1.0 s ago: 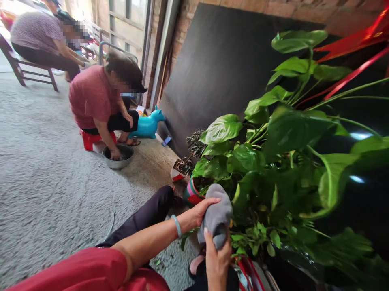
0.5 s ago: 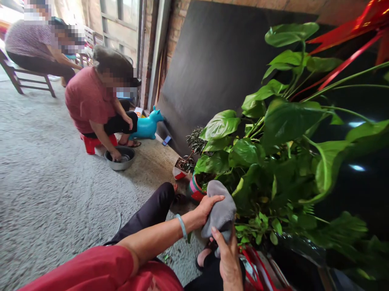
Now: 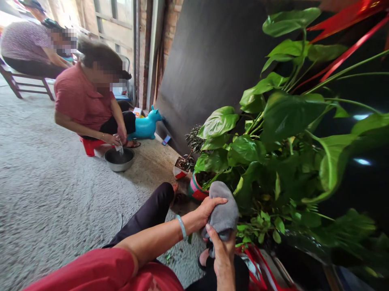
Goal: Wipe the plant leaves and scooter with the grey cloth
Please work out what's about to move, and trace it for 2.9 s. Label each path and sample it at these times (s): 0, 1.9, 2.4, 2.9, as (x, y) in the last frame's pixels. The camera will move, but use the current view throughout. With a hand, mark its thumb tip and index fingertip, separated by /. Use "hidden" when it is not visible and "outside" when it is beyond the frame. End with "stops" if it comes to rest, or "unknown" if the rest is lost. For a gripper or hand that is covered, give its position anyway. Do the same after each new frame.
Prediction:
grey cloth: (222, 213) (228, 208) (224, 217) (240, 224)

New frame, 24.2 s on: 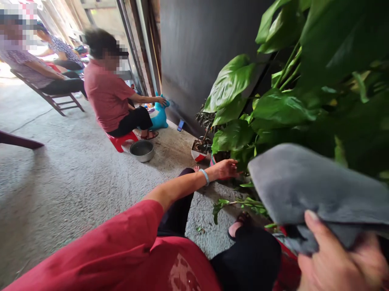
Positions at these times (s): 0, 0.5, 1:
grey cloth: (313, 194) (256, 211) (264, 227)
left hand: (239, 161)/(237, 163) (230, 197)/(228, 196) (261, 220)/(257, 212)
right hand: (306, 207)/(323, 201) (256, 221)/(265, 224) (249, 239)/(257, 219)

